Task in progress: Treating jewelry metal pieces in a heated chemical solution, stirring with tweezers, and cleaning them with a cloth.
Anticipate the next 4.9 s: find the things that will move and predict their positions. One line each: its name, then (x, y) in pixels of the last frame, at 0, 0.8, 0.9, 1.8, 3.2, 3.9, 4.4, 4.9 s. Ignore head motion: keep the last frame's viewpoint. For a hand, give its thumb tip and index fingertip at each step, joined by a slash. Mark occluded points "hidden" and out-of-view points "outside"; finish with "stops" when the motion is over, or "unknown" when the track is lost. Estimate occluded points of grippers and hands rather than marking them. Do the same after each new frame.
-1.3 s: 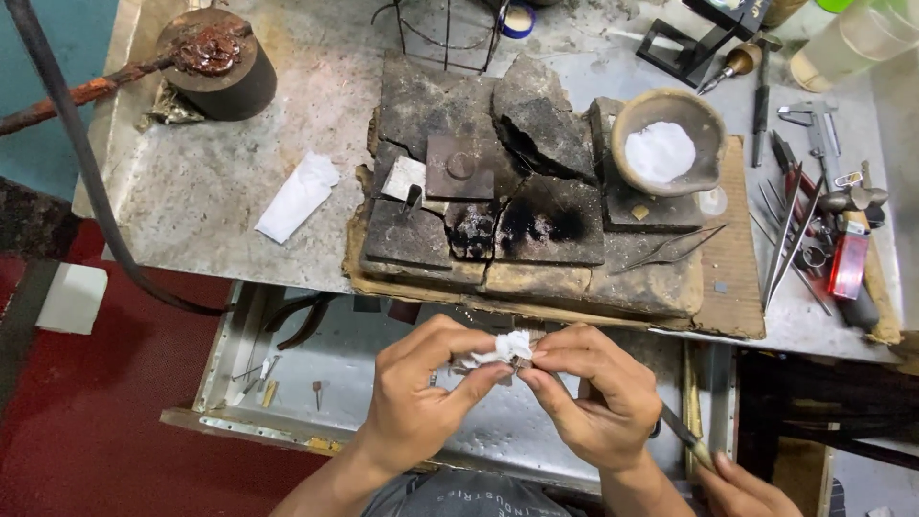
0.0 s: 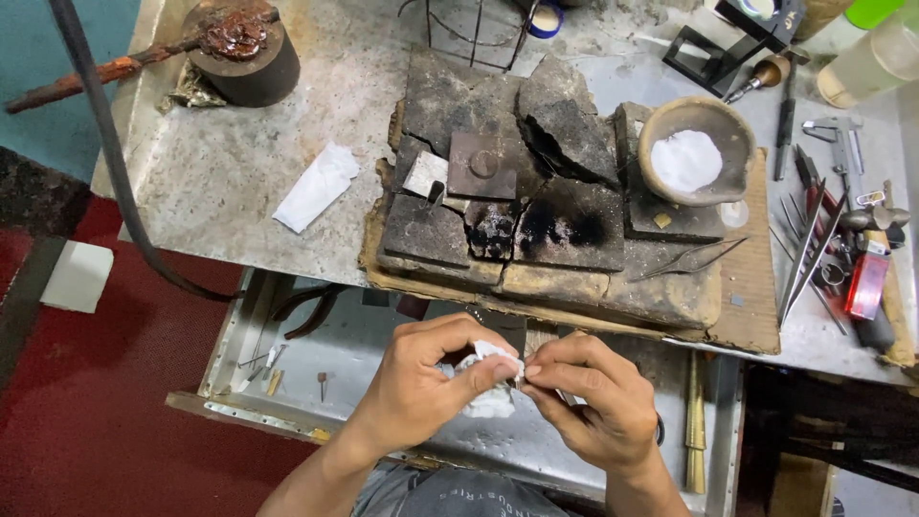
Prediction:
crumpled white tissue: (488, 379) (426, 318) (323, 233) (270, 158) stops
small metal ring: (523, 373) (582, 354) (590, 349) (543, 403) (554, 451) (553, 257) (533, 244) (523, 244)
left hand: (515, 367)/(515, 347) (432, 316)/(423, 291) (346, 232)/(319, 202) (539, 418)/(543, 365) (551, 457)/(544, 412) (493, 379)/(486, 334) (431, 346)/(431, 318) (50, 47)/(78, 57)
right hand: (525, 387)/(533, 373) (594, 378)/(586, 360) (608, 372)/(594, 358) (569, 414)/(566, 391) (568, 460)/(566, 428) (559, 280)/(570, 270) (533, 247)/(539, 225) (784, 281)/(798, 278)

